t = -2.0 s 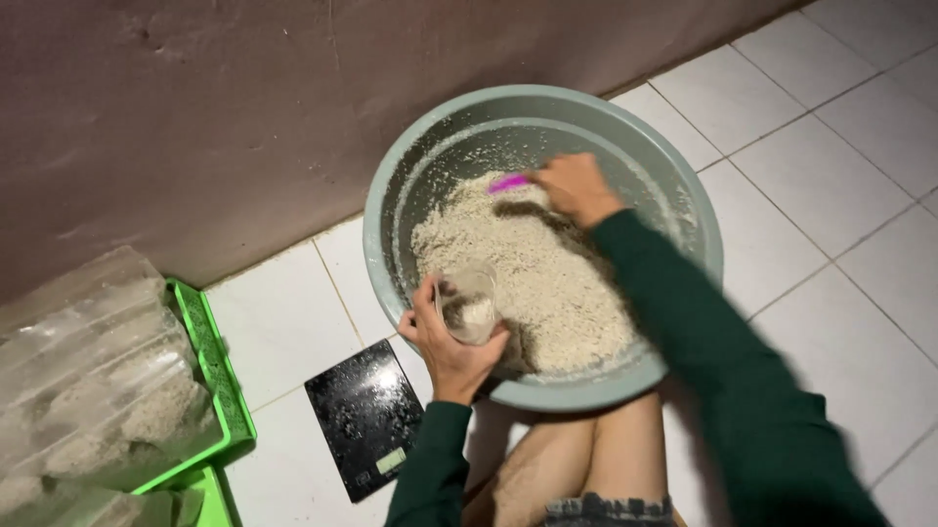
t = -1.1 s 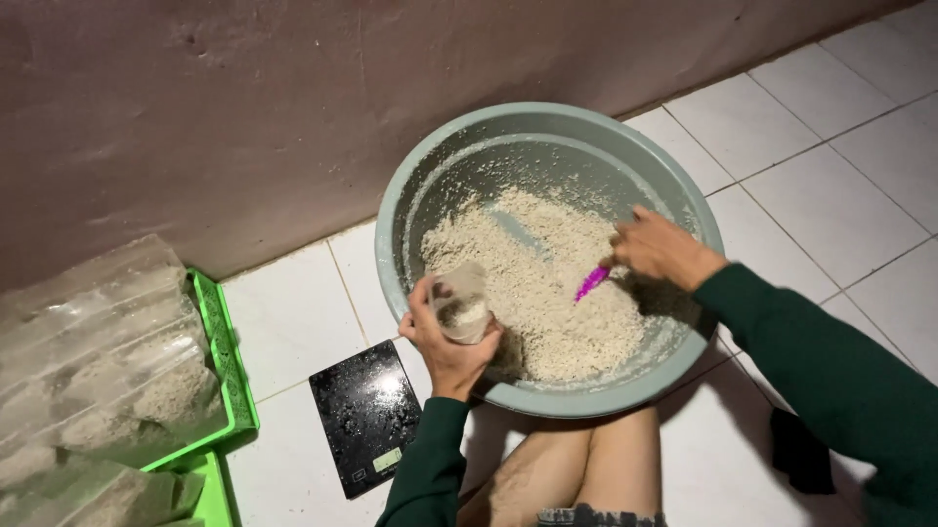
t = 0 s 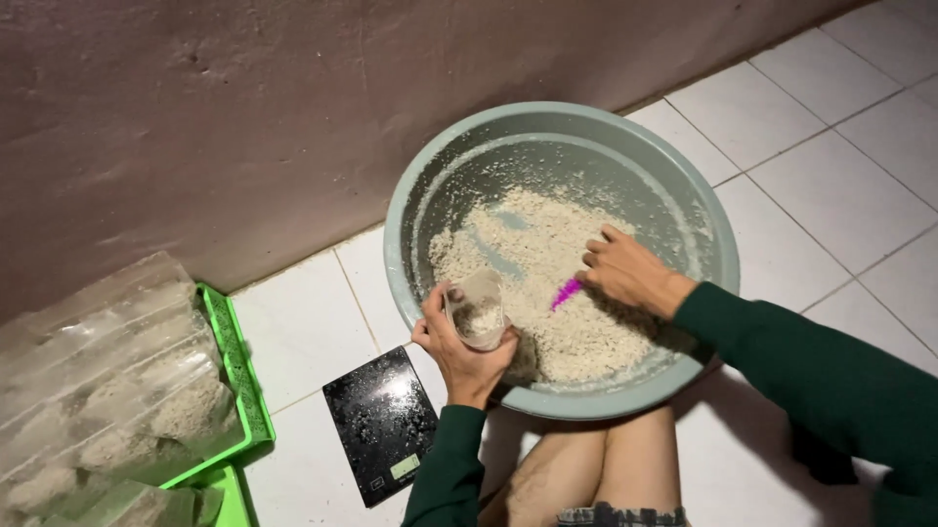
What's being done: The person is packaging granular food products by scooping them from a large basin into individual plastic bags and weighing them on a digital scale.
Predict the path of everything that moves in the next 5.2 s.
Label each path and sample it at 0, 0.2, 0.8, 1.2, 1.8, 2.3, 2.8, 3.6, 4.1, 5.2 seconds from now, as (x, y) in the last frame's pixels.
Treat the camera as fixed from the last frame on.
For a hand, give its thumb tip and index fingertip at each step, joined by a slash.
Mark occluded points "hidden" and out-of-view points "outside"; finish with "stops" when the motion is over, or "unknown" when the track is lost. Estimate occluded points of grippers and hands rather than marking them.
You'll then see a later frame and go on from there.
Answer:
purple plastic scoop: (569, 291) (591, 295) (495, 214) (574, 261) (547, 201) (620, 272) (585, 291) (583, 236) (548, 268) (599, 293)
clear plastic bag: (478, 310) (480, 310) (488, 310) (491, 304) (507, 305) (505, 301) (512, 302) (511, 291) stops
left hand: (506, 332)/(446, 282) (511, 331)/(450, 279) (522, 329)/(456, 278) (521, 331)/(462, 271) (538, 334)/(482, 272) (529, 326)/(482, 269) (536, 330)/(489, 271) (538, 324)/(480, 267) stops
right hand: (594, 279)/(599, 279) (616, 280)/(625, 275) (514, 209)/(516, 205) (601, 245)/(602, 252) (562, 214)/(578, 210) (651, 251)/(658, 263) (610, 296)/(622, 295) (638, 252)/(632, 266) (591, 289)/(596, 286) (626, 296)/(642, 297)

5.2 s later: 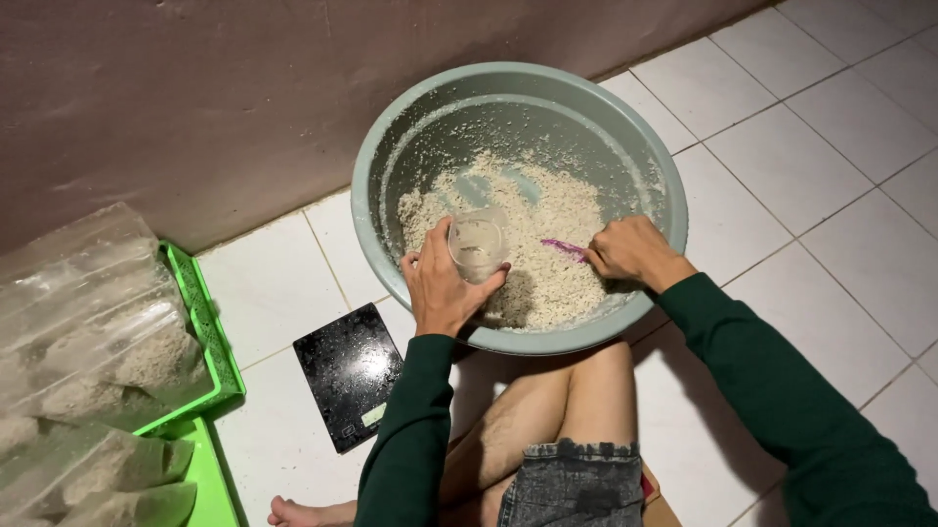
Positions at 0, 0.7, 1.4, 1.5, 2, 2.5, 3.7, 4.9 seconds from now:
purple plastic scoop: (569, 250) (577, 214) (521, 211) (518, 216) (513, 227) (572, 181) (583, 241) (511, 219)
right hand: (593, 253)/(608, 254) (627, 225)/(623, 234) (561, 224)/(557, 221) (559, 232)/(559, 229) (545, 238)/(555, 235) (615, 203)/(617, 195) (619, 244)/(617, 256) (549, 230)/(556, 230)

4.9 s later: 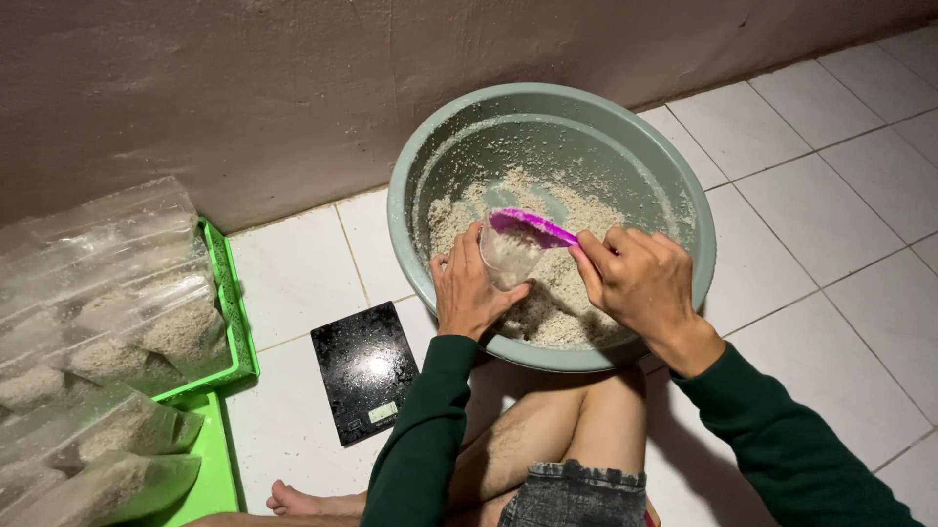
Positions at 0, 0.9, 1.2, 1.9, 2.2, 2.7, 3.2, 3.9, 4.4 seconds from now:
purple plastic scoop: (545, 230) (613, 255) (595, 279) (606, 228) (571, 215) (547, 225) (593, 209) (587, 260) (569, 206)
right hand: (583, 244)/(589, 246) (637, 262)/(651, 270) (621, 282)/(633, 287) (652, 242)/(649, 247) (618, 225)/(611, 231) (588, 238)/(591, 237) (641, 231)/(647, 237) (613, 274)/(627, 269) (600, 236)/(596, 220)

